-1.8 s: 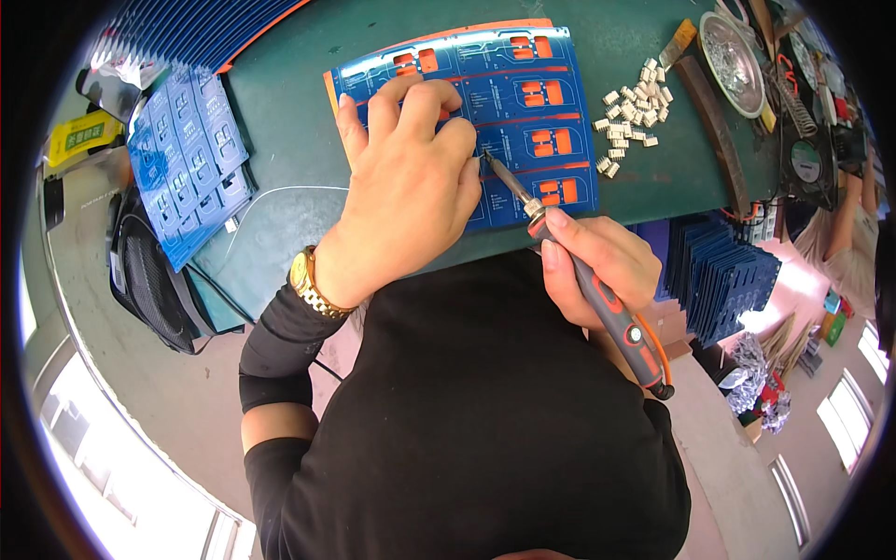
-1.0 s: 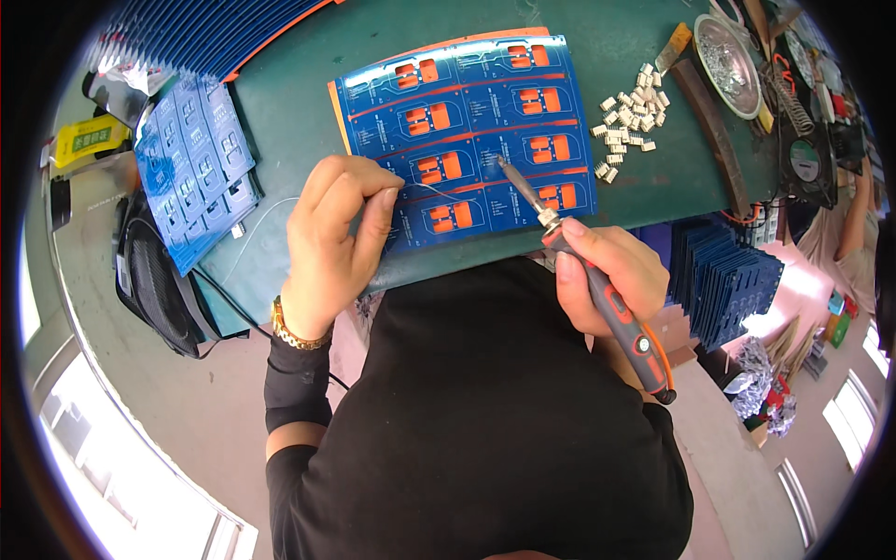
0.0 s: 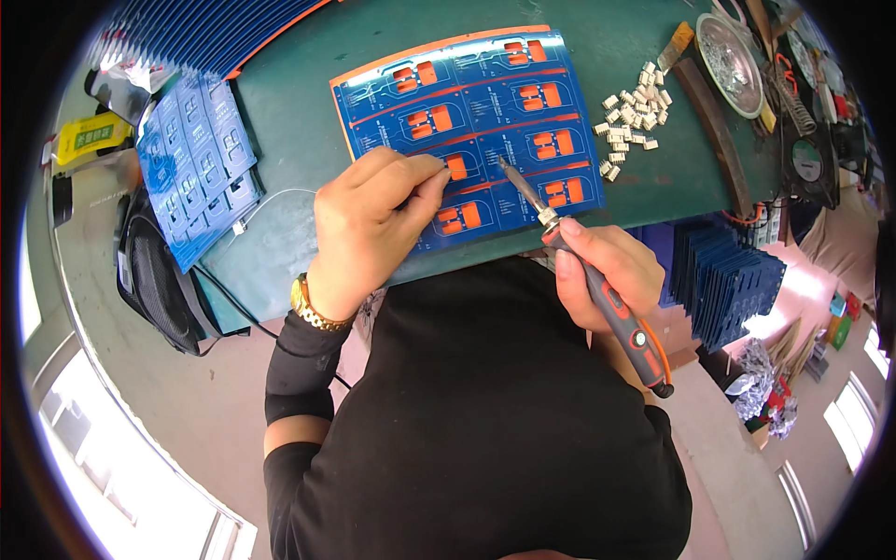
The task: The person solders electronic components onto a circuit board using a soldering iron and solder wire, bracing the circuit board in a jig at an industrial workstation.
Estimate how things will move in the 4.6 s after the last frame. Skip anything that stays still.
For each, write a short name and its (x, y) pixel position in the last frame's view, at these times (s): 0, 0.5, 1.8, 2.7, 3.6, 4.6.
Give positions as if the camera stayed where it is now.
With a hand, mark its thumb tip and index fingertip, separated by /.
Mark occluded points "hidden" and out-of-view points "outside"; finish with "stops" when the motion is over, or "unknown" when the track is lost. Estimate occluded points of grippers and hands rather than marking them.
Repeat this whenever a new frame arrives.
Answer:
gray and orange soldering iron: (588, 274) (588, 272) (604, 292) (599, 304) (644, 299) (821, 171)
thin silver solder wire: (294, 190) (294, 196) (313, 216) (319, 237) hidden (321, 111)
left hand: (435, 176)/(436, 173) (442, 186)/(439, 177) (455, 219)/(456, 219) (468, 220)/(469, 220) (341, 134)/(335, 130) (297, 110)/(316, 97)
right hand: (561, 247)/(567, 218) (557, 248)/(564, 215) (577, 276)/(577, 247) (573, 287)/(575, 257) (620, 286)/(636, 256) (809, 136)/(807, 136)

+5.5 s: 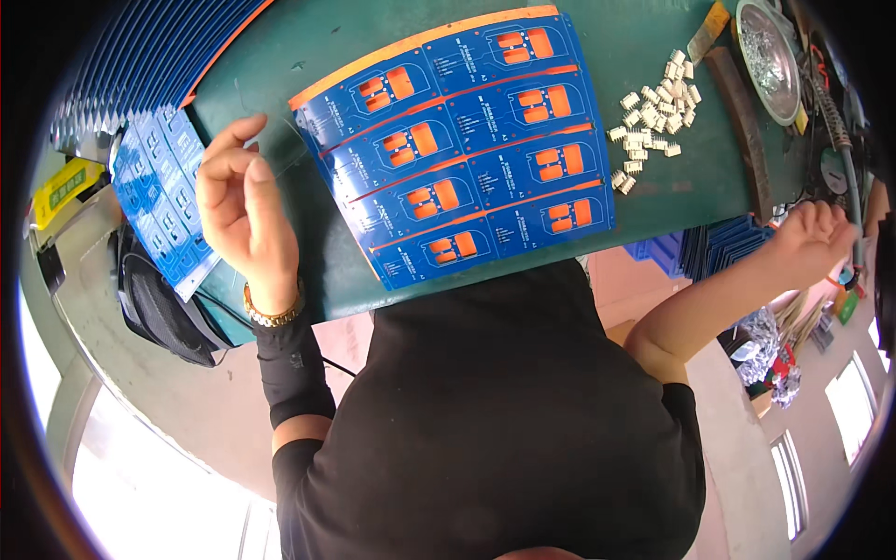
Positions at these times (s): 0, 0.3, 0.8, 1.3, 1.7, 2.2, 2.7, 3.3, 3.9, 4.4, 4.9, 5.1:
gray and orange soldering iron: (843, 157) (847, 166) (820, 289) (638, 298) (617, 306) (609, 310) (611, 306) (781, 298) (849, 193) stops
thin silver solder wire: (266, 97) (256, 85) (275, 152) (306, 233) (320, 228) (319, 233) (314, 233) (291, 259) hidden hidden hidden hidden
blue circuit board panel: (458, 151) (458, 151) (458, 151) (458, 151) (458, 151) (458, 151) (458, 151) (458, 151) (458, 151) (473, 149) (482, 179) (454, 228)
left hand: (256, 160)/(250, 141) (266, 107)/(262, 100) (360, 238)/(345, 243) (441, 242)/(452, 235) (455, 233)/(462, 237) (452, 236)/(467, 235) (454, 236)/(465, 235) (236, 206)/(226, 197) (286, 50)/(279, 28) (365, 90)/(345, 67) (298, 87)/(281, 85) (340, 60)/(322, 62)
right hand: (839, 217)/(837, 207) (856, 168)/(850, 157) (833, 283)/(832, 259) (633, 313)/(642, 286) (612, 315)/(617, 290) (607, 318)/(610, 297) (612, 314)/(615, 291) (774, 325)/(787, 300) (844, 169)/(843, 158) (754, 177)/(749, 149) (652, 191)/(602, 149) (646, 229)/(605, 173)

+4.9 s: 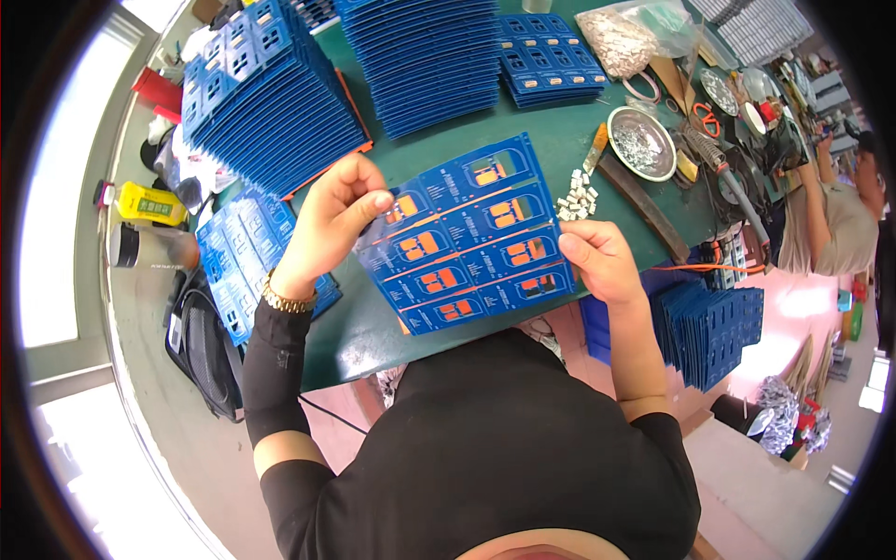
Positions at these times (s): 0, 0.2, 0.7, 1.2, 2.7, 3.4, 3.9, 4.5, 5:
blue circuit board panel: (466, 238) (456, 259) (639, 69) (563, 47) (554, 51) stops
orange plastic jig tray: (462, 256) (462, 256) (462, 256) (462, 256) (455, 244) (312, 101) (217, 53) (270, 35) (261, 45)
left hand: (389, 194)/(379, 192) (409, 185)/(398, 186) (333, 259)/(343, 275) (306, 301)/(320, 319) (368, 278)/(393, 252) (201, 84)/(201, 74) (216, 9)/(208, 21) outside/(240, 4) (239, 6)/(230, 16)
right hand: (559, 242)/(533, 234) (556, 257)/(531, 240) (662, 117)/(667, 114) (569, 66)/(576, 64) (532, 193)/(515, 159) (407, 173)/(409, 104) (221, 78)/(220, 104) (256, 67)/(247, 74) (239, 111)/(259, 83)

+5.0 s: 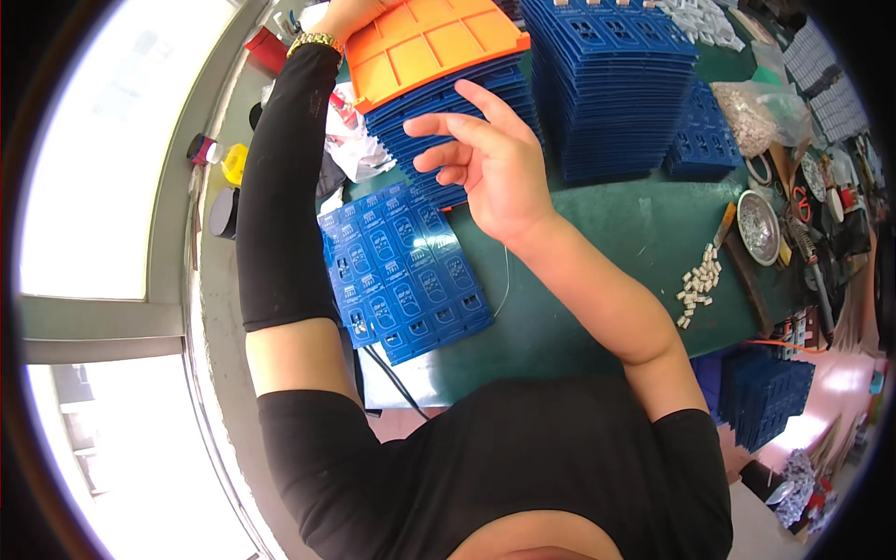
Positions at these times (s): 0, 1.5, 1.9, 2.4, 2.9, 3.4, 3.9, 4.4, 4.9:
gray and orange soldering iron: (816, 283) (816, 283) (816, 283) (816, 283) (816, 283) (816, 283) (816, 283) (826, 271) (783, 312)
orange plastic jig tray: (434, 39) (534, 278) (582, 329) (600, 247) (599, 299) stops
blue circuit board panel: hidden (524, 355) (586, 412) (597, 349) (603, 291) stops
left hand: outside (419, 255)/(448, 242) (499, 351)/(528, 332) (517, 321)/(534, 287) (534, 318)/(563, 310) (526, 341)/(558, 320) (531, 339)/(561, 317) (533, 335)/(559, 317) (494, 211)/(488, 211)
right hand: (459, 113)/(461, 84) (657, 259)/(607, 236) (665, 342)/(633, 279) (660, 249)/(646, 220) (655, 272)/(630, 274) (645, 288)/(624, 275) (822, 304)/(821, 303) (830, 260)/(825, 249) (797, 302)/(793, 283)

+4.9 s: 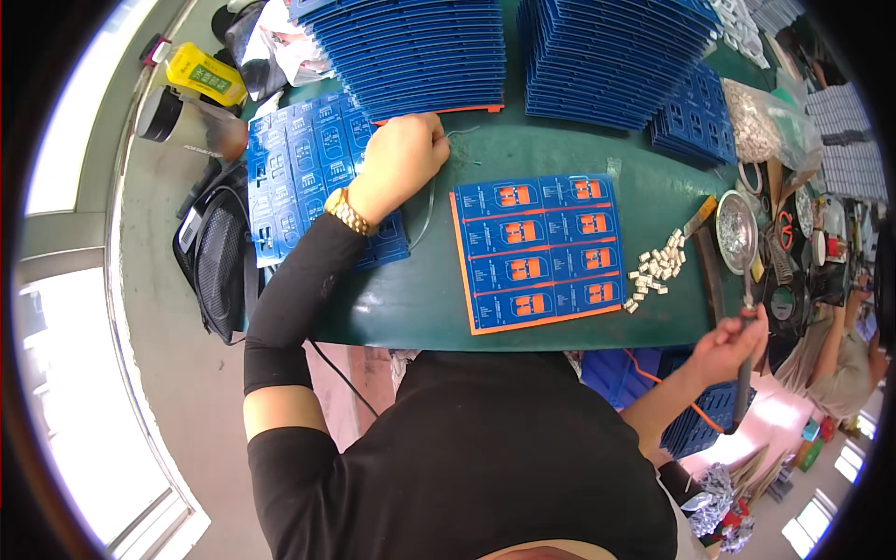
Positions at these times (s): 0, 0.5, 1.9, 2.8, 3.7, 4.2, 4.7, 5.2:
gray and orange soldering iron: (748, 333) (684, 293) (553, 248) (531, 258) (522, 274) (525, 297) (522, 304) (522, 311)
thin silver solder wire: (433, 189) (427, 202) (431, 206) (433, 211) (439, 217) (441, 236) (447, 242) (454, 247)
left hand: (435, 137)/(428, 136) (446, 134)/(435, 139) (418, 230)/(414, 231) (421, 235)/(418, 236) (431, 244)/(424, 242) (429, 261)/(425, 257) (437, 269)/(430, 263) (446, 267)/(440, 262)
right hand: (761, 326)/(760, 305) (692, 279)/(695, 247) (541, 246)/(546, 211) (515, 249)/(509, 222) (513, 271)/(507, 239) (524, 302)/(516, 278) (516, 305)/(508, 278) (518, 313)/(513, 283)

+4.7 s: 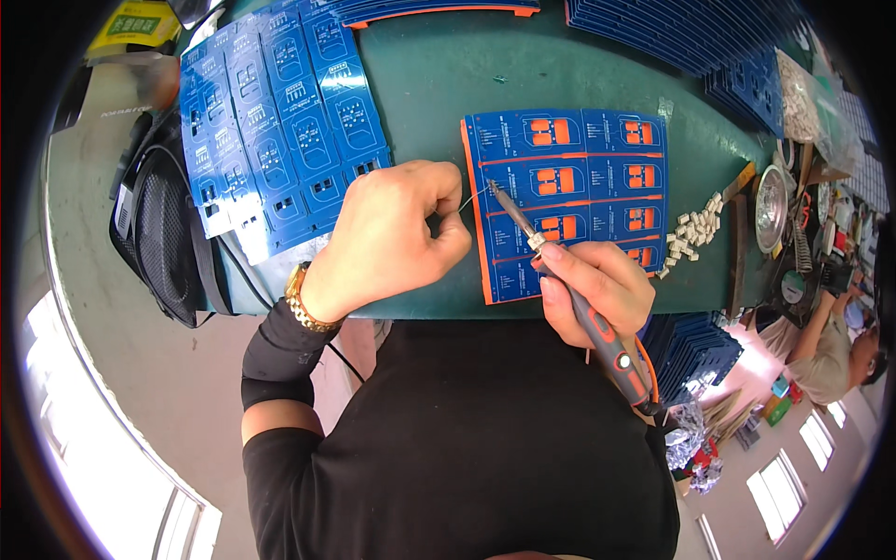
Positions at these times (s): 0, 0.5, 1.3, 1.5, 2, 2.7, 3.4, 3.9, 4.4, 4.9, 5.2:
gray and orange soldering iron: (577, 298) (573, 303) (588, 344) (577, 342) (571, 342) (574, 341) (581, 340) (580, 332) (578, 344) (587, 370) (579, 368)
thin silver solder wire: (468, 200) (475, 204) (483, 236) (483, 239) (483, 244) (464, 226) (464, 234) (467, 233) (474, 245) (475, 278) (479, 277)
left hand: (441, 221)/(433, 215) (453, 218)/(445, 212) (459, 253)/(454, 254) (459, 247)/(454, 248) (468, 249)/(460, 247) (460, 238)/(452, 234) (448, 236)/(448, 229) (457, 236)/(454, 230) (456, 246)/(465, 237) (456, 282)/(458, 275) (461, 285)/(464, 278)
right hand: (546, 272)/(544, 244) (548, 282)/(549, 251) (561, 318)/(563, 302) (549, 313)/(551, 297) (545, 316)/(548, 298) (543, 318)/(552, 299) (551, 314)/(559, 296) (551, 308)/(557, 287) (554, 325)/(559, 303) (566, 355)/(572, 338) (555, 347)/(558, 333)

